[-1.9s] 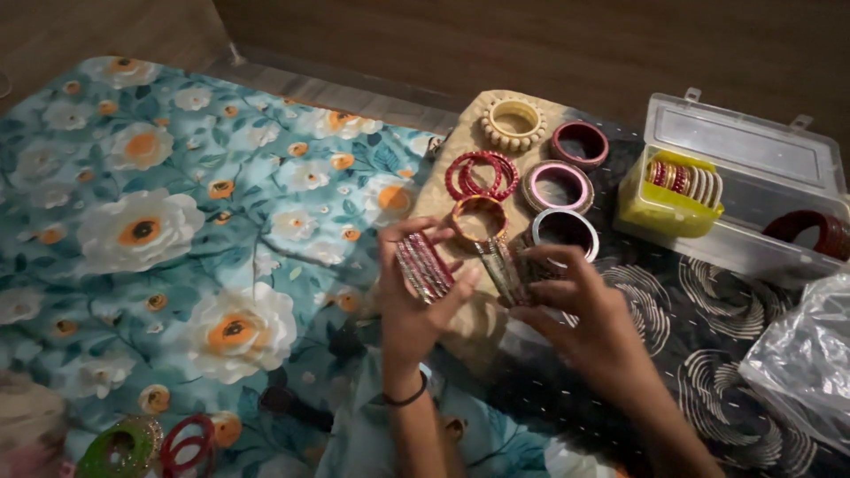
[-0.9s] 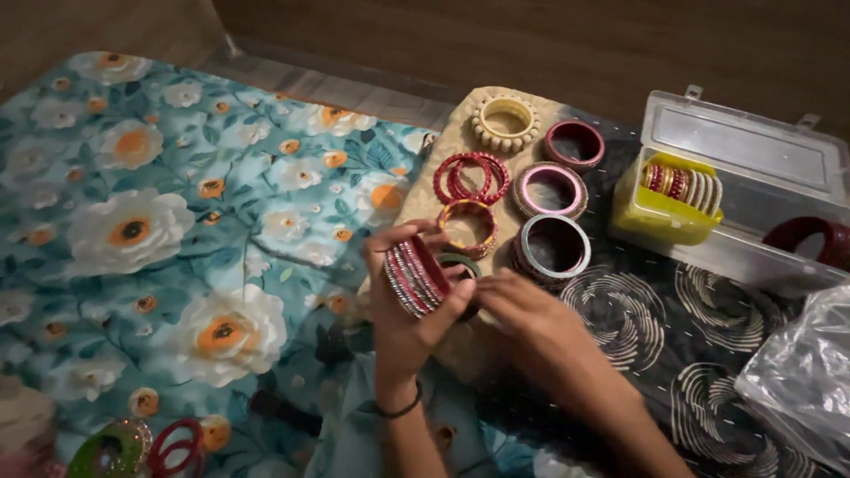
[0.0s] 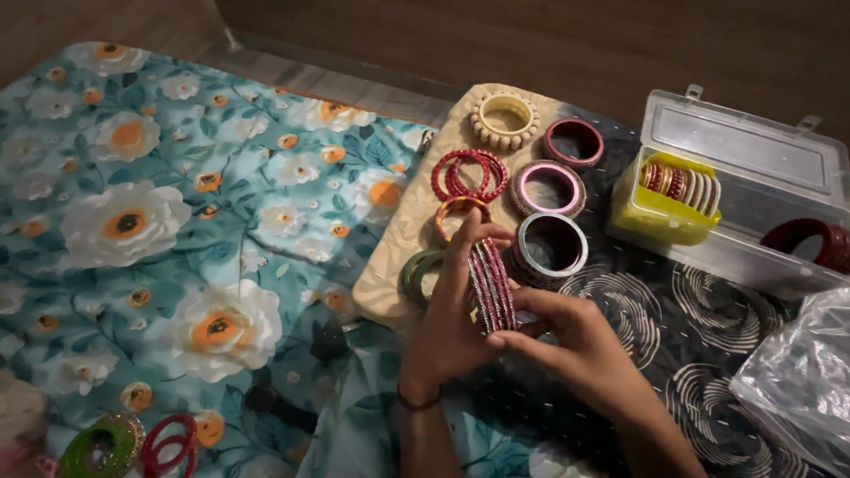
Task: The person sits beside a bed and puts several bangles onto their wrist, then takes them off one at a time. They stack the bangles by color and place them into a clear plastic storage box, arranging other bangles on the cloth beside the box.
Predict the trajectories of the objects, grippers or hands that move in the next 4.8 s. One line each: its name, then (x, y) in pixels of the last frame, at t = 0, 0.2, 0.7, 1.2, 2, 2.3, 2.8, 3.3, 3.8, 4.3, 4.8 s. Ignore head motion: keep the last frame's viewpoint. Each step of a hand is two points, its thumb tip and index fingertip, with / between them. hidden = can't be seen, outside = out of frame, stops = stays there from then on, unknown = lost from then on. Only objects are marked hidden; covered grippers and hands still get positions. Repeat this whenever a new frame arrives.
pink and silver bangle stack: (491, 285) (502, 285) (521, 318) (517, 317) (522, 306) stops
left hand: (528, 332)/(472, 211) (539, 341)/(463, 211) (428, 332)/(409, 199) (440, 328)/(418, 194) (563, 317)/(533, 218) (631, 324)/(615, 239) (778, 357)/(803, 286) (821, 330)/(828, 296) outside outside outside
right hand: (499, 344)/(494, 312) (512, 342)/(504, 316) (543, 370)/(529, 349) (534, 357)/(528, 342) (616, 340)/(609, 323) (686, 340)/(683, 331) (810, 328)/(811, 312) outside outside outside outside

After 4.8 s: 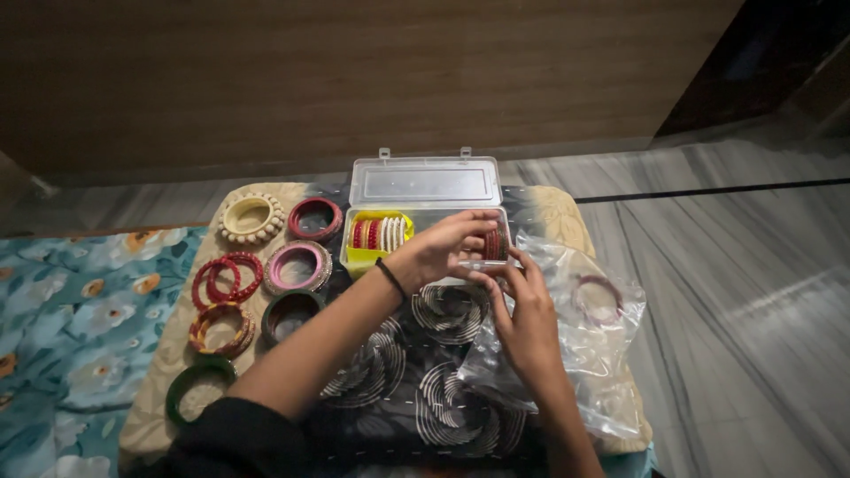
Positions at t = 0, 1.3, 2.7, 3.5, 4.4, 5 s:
dark red and green bangle stack: (493, 242) (464, 310) (445, 362) (444, 362) (451, 365) (450, 366)
left hand: (489, 223)/(499, 219) (439, 294)/(447, 264) (418, 417)/(405, 336) (419, 412)/(404, 333) (416, 410)/(400, 324) (412, 412)/(393, 322)
right hand: (488, 282)/(491, 267) (439, 359)/(477, 269) (413, 421)/(428, 340) (411, 420)/(428, 340) (411, 427)/(431, 357) (411, 428)/(428, 352)

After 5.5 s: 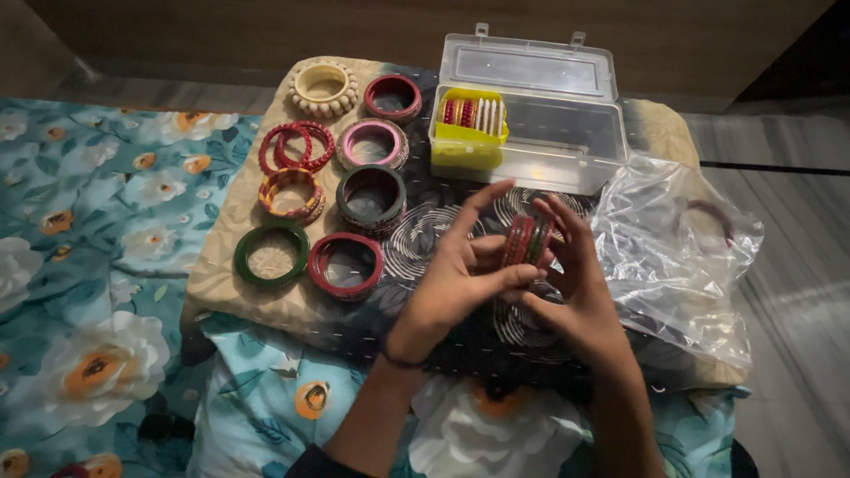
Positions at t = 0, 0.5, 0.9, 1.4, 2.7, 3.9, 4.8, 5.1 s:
dark red and green bangle stack: (529, 248) (486, 228) (486, 228) (483, 227) (528, 256) (540, 255) (550, 257) (540, 261)
left hand: (528, 274)/(507, 183) (487, 236)/(461, 164) (486, 232)/(464, 165) (482, 230)/(465, 167) (525, 277)/(494, 172) (520, 266)/(481, 172) (529, 266)/(480, 175) (521, 269)/(463, 169)
right hand: (511, 298)/(553, 201) (596, 272)/(584, 201) (639, 236)/(547, 206) (625, 228)/(540, 204) (497, 301)/(526, 223) (508, 290)/(543, 214) (516, 290)/(559, 225) (509, 298)/(536, 224)

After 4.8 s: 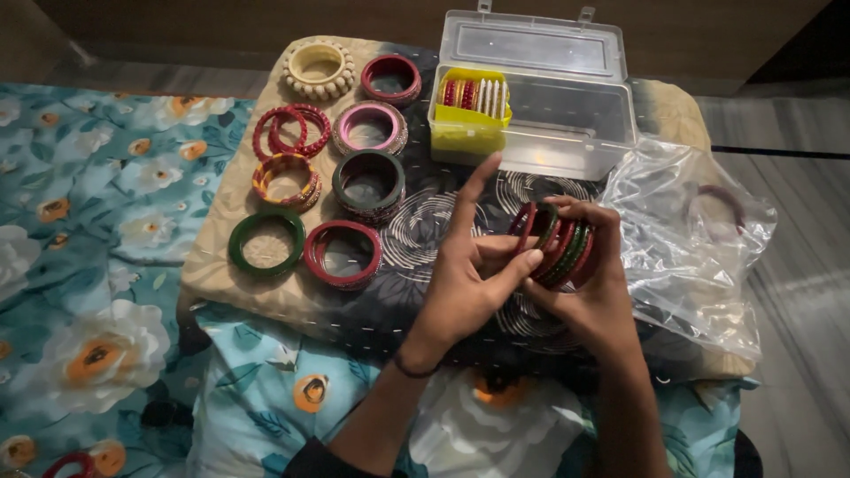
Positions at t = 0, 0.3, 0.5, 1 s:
dark red and green bangle stack: (556, 247) (546, 251) (545, 252) (529, 253)
left hand: (534, 257)/(483, 160) (526, 260)/(465, 154) (527, 268)/(468, 155) (511, 268)/(468, 155)
right hand: (520, 281)/(566, 214) (513, 289)/(542, 212) (507, 290)/(541, 213) (505, 290)/(530, 217)

